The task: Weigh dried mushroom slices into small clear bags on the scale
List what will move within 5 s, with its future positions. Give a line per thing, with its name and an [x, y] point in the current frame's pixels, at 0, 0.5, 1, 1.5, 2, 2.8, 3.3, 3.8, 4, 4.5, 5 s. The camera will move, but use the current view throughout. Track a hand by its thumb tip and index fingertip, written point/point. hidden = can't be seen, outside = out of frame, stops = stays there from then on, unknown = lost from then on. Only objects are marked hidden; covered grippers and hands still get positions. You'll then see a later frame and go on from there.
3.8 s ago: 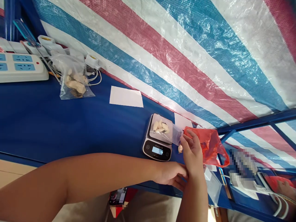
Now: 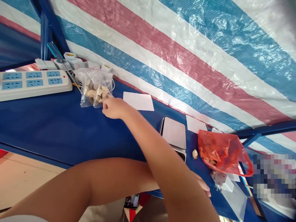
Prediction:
small clear bag of pale mushroom slices: [99, 93] [89, 89] stops
right hand: [105, 109]/[105, 110] [108, 110]/[109, 106] [221, 201]/[203, 195] [233, 193]/[229, 191] [214, 166]/[222, 171] [215, 168]/[215, 171] [215, 168]/[215, 172] [217, 167]/[216, 170] [218, 168]/[215, 172] [221, 167]/[218, 168] [234, 162]/[232, 164]

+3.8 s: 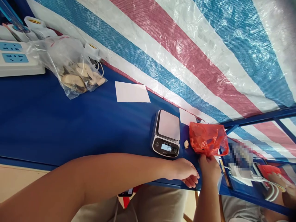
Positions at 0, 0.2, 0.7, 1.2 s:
right hand: [204, 155]/[202, 157] [204, 155]/[201, 158] [206, 154]/[204, 155] [219, 150]/[216, 151]

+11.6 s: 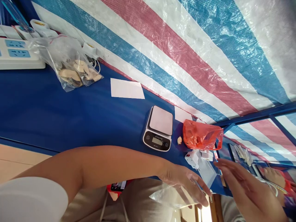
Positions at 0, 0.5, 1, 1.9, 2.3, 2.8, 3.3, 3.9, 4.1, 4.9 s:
small clear zip bag: [173, 195] [173, 194] [172, 190] [173, 187] [173, 190] [172, 190] [171, 190] [172, 188] [173, 188] [175, 187]
handful of dried mushroom slices: hidden hidden hidden [208, 141] [211, 167] [207, 184] [208, 185] [202, 183] [206, 183] [204, 161]
left hand: [195, 208]/[208, 198] [201, 208]/[208, 196] [206, 202]/[206, 192] [194, 199]/[205, 188] [198, 198]/[206, 187] unknown
right hand: [221, 173]/[215, 163] [209, 140]/[204, 138] unknown

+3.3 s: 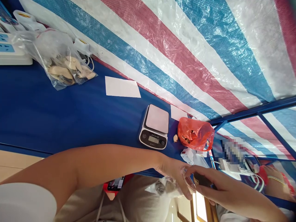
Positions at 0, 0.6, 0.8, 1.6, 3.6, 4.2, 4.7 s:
small clear zip bag: [166, 186] [168, 185] [169, 184] [171, 183] [208, 126] [170, 113] [170, 113]
handful of dried mushroom slices: [202, 180] [197, 179] [201, 178] [198, 157] [246, 150] [177, 141] [179, 136]
left hand: [183, 204]/[197, 191] [184, 201]/[195, 190] [186, 203]/[196, 190] [183, 197]/[199, 180] [191, 149]/[188, 161] unknown
right hand: [194, 187]/[188, 184] [191, 183]/[184, 176] [191, 182]/[187, 179] [191, 150]/[191, 149] [230, 131]/[222, 138] [177, 129]/[177, 131] [181, 125]/[183, 126]

